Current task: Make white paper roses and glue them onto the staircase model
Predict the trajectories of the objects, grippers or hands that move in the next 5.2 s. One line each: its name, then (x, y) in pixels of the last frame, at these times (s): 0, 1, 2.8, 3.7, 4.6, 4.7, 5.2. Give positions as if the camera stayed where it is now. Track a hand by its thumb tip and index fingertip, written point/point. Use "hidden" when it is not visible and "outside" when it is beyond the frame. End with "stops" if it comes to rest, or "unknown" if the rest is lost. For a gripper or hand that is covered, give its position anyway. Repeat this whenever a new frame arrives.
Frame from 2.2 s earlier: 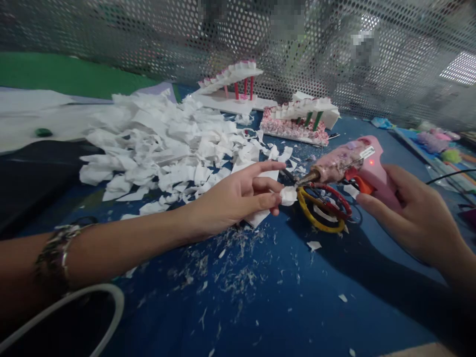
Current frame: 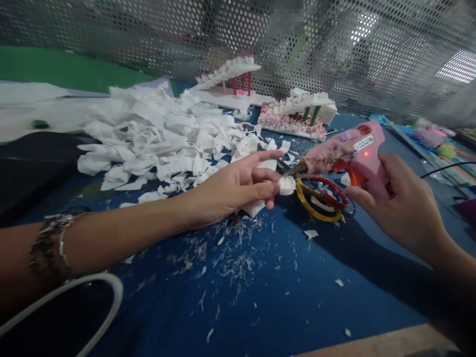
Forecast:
pink hot glue gun: (356, 149) (361, 147) hidden (372, 155) stops
white paper rose: (286, 185) (289, 191) (282, 159) hidden hidden hidden hidden
left hand: (285, 188)/(282, 154) (283, 197)/(283, 157) (281, 161)/(281, 159) (306, 134)/(306, 135) (302, 133)/(303, 134) (302, 126)/(307, 126) (278, 133)/(287, 109)

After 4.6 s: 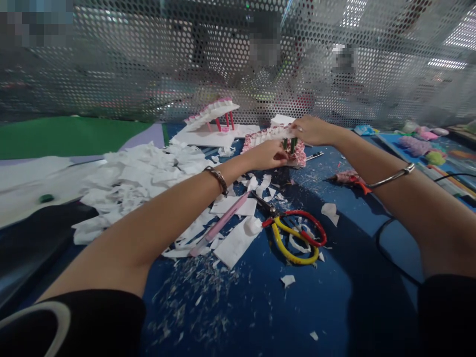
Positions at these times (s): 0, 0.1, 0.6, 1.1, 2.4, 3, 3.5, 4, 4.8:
left hand: (284, 161)/(287, 160) (283, 156)/(289, 153) (262, 163)/(270, 138) (262, 163)/(270, 140) (263, 163)/(270, 141) (263, 162)/(270, 140) (265, 164)/(269, 140) (267, 169)/(265, 156) (279, 174)/(286, 169)
right hand: (292, 131)/(290, 133) (293, 131)/(291, 132) (287, 158)/(280, 161) (285, 161)/(285, 164) (283, 160)/(282, 158) (284, 158)/(282, 156) (288, 140)/(288, 117) (296, 146)/(292, 132) (297, 151)/(291, 139)

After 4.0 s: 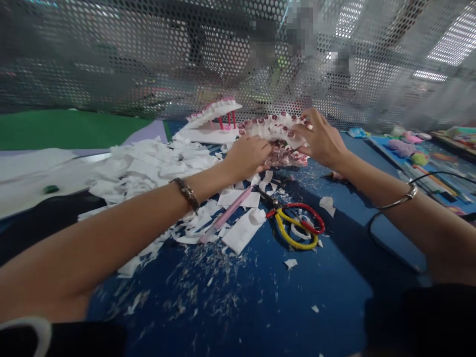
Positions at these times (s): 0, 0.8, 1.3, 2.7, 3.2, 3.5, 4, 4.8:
staircase model with green pillars: (277, 138) (272, 140) (273, 140) (276, 145) (276, 147) (276, 147) (275, 153) (278, 187)
white paper strip: (242, 231) (242, 231) (242, 231) (242, 231) (242, 231) (242, 231) (242, 231) (252, 224)
left hand: (269, 166)/(267, 153) (280, 170)/(286, 166) (283, 172)/(283, 157) (270, 167)/(282, 165) (268, 168)/(283, 163) (269, 169)/(284, 162) (268, 140)/(270, 134) (248, 226)/(238, 218)
right hand: (296, 144)/(292, 132) (298, 149)/(292, 138) (297, 147)/(291, 136) (294, 145)/(290, 134) (290, 145)/(287, 133) (289, 144)/(287, 132) (291, 141)/(288, 124) (273, 205)/(265, 199)

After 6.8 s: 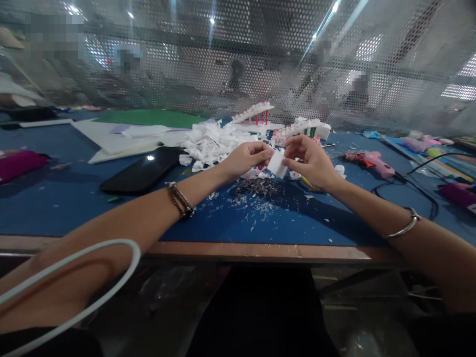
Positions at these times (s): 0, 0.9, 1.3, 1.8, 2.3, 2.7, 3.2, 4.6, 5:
white paper strip: (277, 164) (280, 178) (292, 153) (287, 204) (286, 204) (289, 199) (290, 199) (291, 129) (276, 179)
left hand: (277, 153)/(269, 161) (273, 159)/(270, 170) (272, 148)/(267, 137) (270, 193)/(283, 185) (270, 217)/(283, 218) (289, 215)/(281, 214) (283, 213)/(281, 209) (305, 87)/(293, 91) (283, 196)/(276, 201)
right hand: (284, 163)/(285, 148) (277, 182)/(283, 170) (291, 131)/(293, 132) (296, 202)/(294, 206) (291, 213)/(288, 215) (290, 211)/(292, 212) (293, 211)/(292, 208) (308, 93)/(303, 97) (303, 172)/(311, 172)

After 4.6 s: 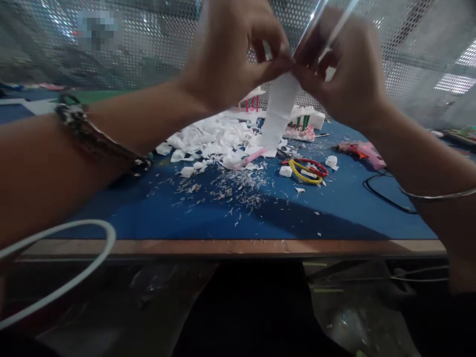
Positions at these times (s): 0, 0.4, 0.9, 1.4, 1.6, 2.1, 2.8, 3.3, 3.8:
white paper strip: (277, 112) (262, 170) (263, 189) (261, 188) (261, 185) (259, 180) stops
left hand: (292, 58)/(280, 67) (270, 188)/(263, 193) (273, 221)/(273, 221) (271, 222)/(265, 227) (268, 218)/(262, 225) (265, 215)/(262, 212) (267, 218)/(265, 217) (265, 213)/(264, 214) (267, 218)/(263, 217)
right hand: (297, 68)/(292, 73) (292, 162)/(301, 162) (288, 191)/(288, 192) (279, 228)/(276, 224) (275, 222)/(274, 222) (270, 213)/(275, 215) (277, 215)/(275, 218) (276, 211)/(276, 213) (276, 214)/(273, 214)

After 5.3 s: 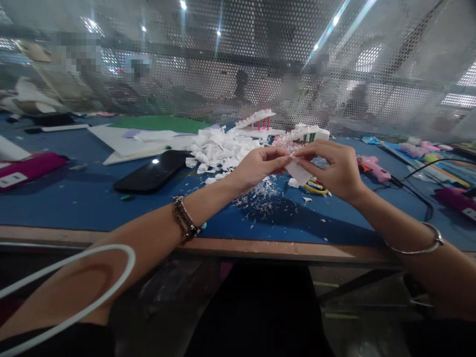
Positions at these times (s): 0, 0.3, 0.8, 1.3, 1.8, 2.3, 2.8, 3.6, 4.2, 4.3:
white paper strip: (297, 171) (298, 173) (302, 178) (300, 173) (298, 177) (291, 181) (296, 184) (298, 185) (302, 188) (303, 189)
left hand: (292, 159)/(292, 162) (293, 163)/(291, 168) (301, 170)/(293, 171) (295, 163)/(296, 164) (296, 157)/(291, 158) (297, 158)/(291, 159) (299, 161)/(302, 157) (295, 161)/(293, 160) (294, 163)/(291, 169) (295, 163)/(292, 169)
right hand: (299, 160)/(294, 161) (297, 161)/(294, 166) (295, 164)/(298, 165) (294, 161)/(298, 161) (297, 155)/(304, 159) (293, 159)/(301, 162) (300, 160)/(301, 161) (296, 166)/(294, 153) (295, 168)/(287, 167) (296, 166)/(287, 167)

